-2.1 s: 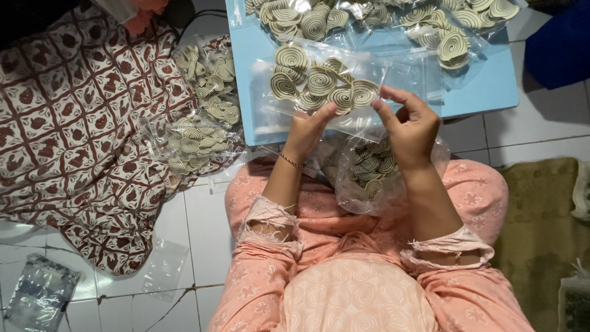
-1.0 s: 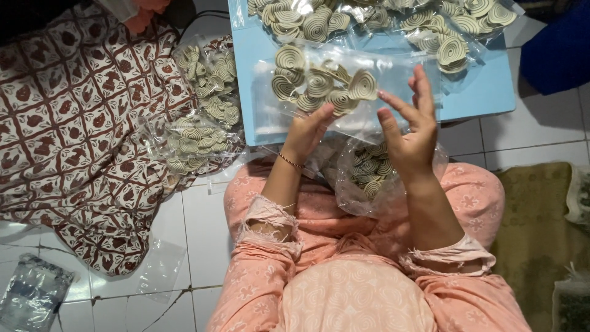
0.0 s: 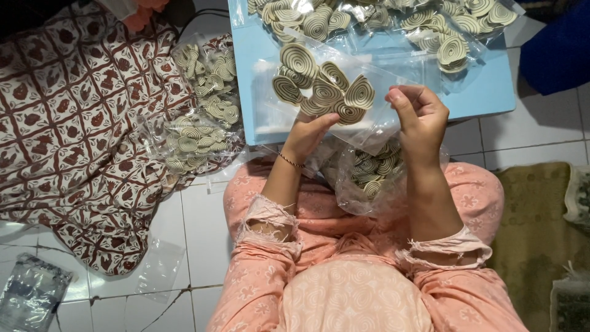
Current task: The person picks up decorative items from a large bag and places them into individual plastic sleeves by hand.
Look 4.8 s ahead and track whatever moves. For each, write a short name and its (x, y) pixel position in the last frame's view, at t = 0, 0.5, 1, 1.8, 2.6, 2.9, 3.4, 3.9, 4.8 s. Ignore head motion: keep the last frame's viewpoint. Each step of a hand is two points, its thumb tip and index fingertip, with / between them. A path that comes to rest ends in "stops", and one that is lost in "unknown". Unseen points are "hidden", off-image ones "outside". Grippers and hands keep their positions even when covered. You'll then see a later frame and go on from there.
clear sleeve filled with spiral chips: (326, 89) (325, 87) (348, 62) (378, 60) (375, 63) (375, 64) (372, 69) stops
left hand: (336, 120)/(331, 92) (329, 118)/(327, 97) (335, 106)/(344, 101) (368, 100)/(354, 86) (345, 100)/(340, 73) (346, 100)/(339, 72) (353, 104)/(340, 86) stops
right hand: (390, 91)/(393, 90) (386, 93)/(389, 95) (392, 83)/(396, 87) (386, 103)/(387, 102) (383, 101)/(388, 103) (383, 102)/(387, 102) (375, 106)/(374, 105) (368, 108)/(371, 107) (365, 111)/(368, 108)

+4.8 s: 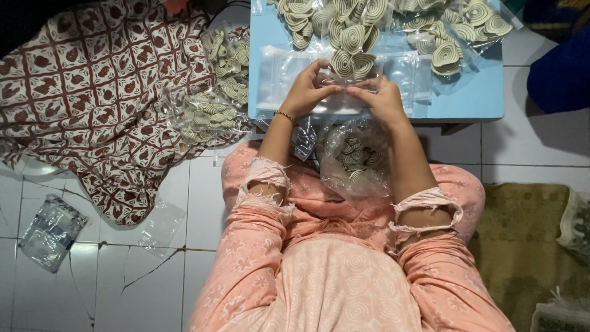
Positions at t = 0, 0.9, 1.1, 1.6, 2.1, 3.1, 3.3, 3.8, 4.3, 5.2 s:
clear sleeve filled with spiral chips: (352, 51) (320, 25) (298, 18) (224, 22) (211, 104) (212, 114) stops
left hand: (340, 89)/(333, 70) (315, 62)/(306, 46) (306, 59)/(298, 41) (236, 60)/(232, 47) (229, 111)/(221, 108) (302, 92)/(281, 64) (334, 97)/(324, 72) (328, 92)/(318, 67) (303, 72)/(292, 52) (300, 71)/(295, 52)
right hand: (348, 91)/(352, 90) (349, 93)/(351, 83) (349, 93)/(351, 83) (350, 96)/(355, 84) (351, 92)/(355, 82) (358, 85)/(357, 80) (360, 83)/(358, 78) (407, 75)/(404, 69) (413, 88)/(427, 74) (362, 59)/(359, 48)

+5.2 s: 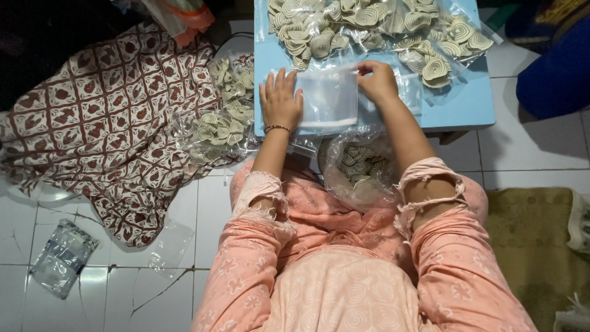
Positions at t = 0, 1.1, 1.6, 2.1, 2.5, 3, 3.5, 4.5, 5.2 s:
empty clear plastic sleeve: (320, 95) (373, 95) (418, 90) (473, 82) (423, 100) (426, 103) (444, 121) (463, 138) (470, 119)
left hand: (300, 91)/(295, 74) (296, 92)/(294, 72) (296, 92)/(295, 74) (288, 93)/(283, 68) (292, 90)/(272, 78) (279, 71)/(273, 71) (260, 111)/(231, 95) (303, 113)/(305, 106) (281, 124)/(272, 123)
right hand: (357, 77)/(354, 69) (418, 60)/(417, 63) (485, 48)/(471, 50) (588, 42)/(545, 34) (464, 60)/(466, 55) (469, 72)/(463, 75) (495, 92)/(489, 92) (505, 114)/(498, 114) (523, 82)/(510, 82)

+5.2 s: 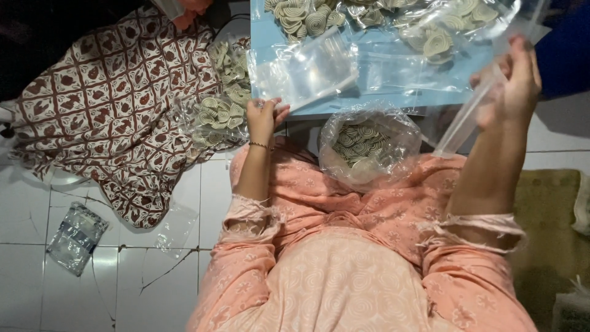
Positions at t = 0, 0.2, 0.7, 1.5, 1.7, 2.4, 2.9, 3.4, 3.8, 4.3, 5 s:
stack of empty clear sleeves: (304, 73) (305, 73) (301, 73) (301, 73) (301, 73) (301, 73) (299, 74) (274, 79) (273, 76) (269, 80) (300, 79)
empty clear plastic sleeve: (466, 88) (414, 69) (337, 75) (372, 59) (365, 63) (440, 57) (393, 69) (366, 68) (368, 69) (370, 66) (330, 74)
left hand: (276, 100)/(267, 100) (278, 105)/(271, 109) (258, 72)/(253, 53) (291, 96)/(280, 80) (328, 111)/(301, 70) (327, 111)/(310, 67) (357, 92)/(356, 61) (328, 101)/(327, 74) (290, 94)/(272, 59) (237, 79)/(208, 58) (257, 82)/(255, 79)
right hand: (520, 45)/(507, 46) outside (325, 4)/(322, 4) outside/(402, 16) (400, 20)/(389, 35) (517, 20)/(506, 18) (405, 10)/(420, 36) (349, 70)/(363, 40) (347, 79)/(364, 43) (362, 60)/(374, 41) (317, 97)/(309, 90)

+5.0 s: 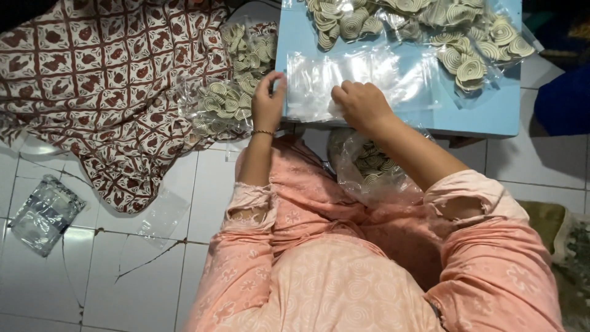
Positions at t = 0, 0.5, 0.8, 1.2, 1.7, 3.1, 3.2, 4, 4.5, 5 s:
stack of empty clear sleeves: (334, 87) (338, 87) (341, 90) (341, 90) (341, 90) (348, 90) (348, 90) (342, 90) stops
empty clear plastic sleeve: (364, 85) (359, 86) (359, 86) (362, 89) (441, 52) (452, 51) (453, 51) (383, 66) (377, 69) (359, 81)
left hand: (290, 83)/(286, 78) (322, 100)/(295, 70) (316, 99)/(291, 73) (319, 94)/(301, 83) (311, 94)/(297, 77) (334, 118)/(319, 59) (333, 113)/(317, 64) (281, 90)/(278, 75) (306, 89)/(307, 78) (342, 117)/(345, 102)
right hand: (347, 107)/(341, 99) (402, 63)/(399, 59) (424, 81)/(430, 68) (383, 95)/(411, 60) (500, 64)/(494, 67) (501, 85)/(498, 77) (501, 87)/(498, 80) (432, 71)/(439, 51) (436, 63)/(447, 40) (410, 71)/(409, 69)

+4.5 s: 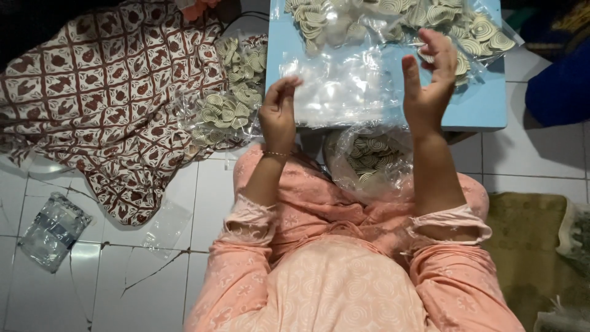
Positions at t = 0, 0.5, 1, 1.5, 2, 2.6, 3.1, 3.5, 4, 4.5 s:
empty clear plastic sleeve: (355, 66) (345, 82) (347, 79) (356, 79) (358, 80) (356, 82) (355, 87) (351, 90) (345, 86) (338, 86)
left hand: (292, 91)/(293, 80) (332, 117)/(333, 103) (324, 80)/(307, 52) (325, 80)/(307, 59) (315, 78)/(309, 59) (328, 73)/(315, 80) (323, 81)/(313, 89) (311, 80)/(313, 88) (308, 78)/(306, 81) (301, 57)/(310, 54)
right hand: (409, 57)/(419, 35) (394, 69)/(393, 67) (397, 74)/(396, 74) (401, 73)/(405, 67) (405, 74)/(411, 67) (404, 76)/(408, 75) (401, 78)/(405, 77) (400, 78)/(403, 78) (395, 80)/(399, 81) (379, 82)/(384, 78)

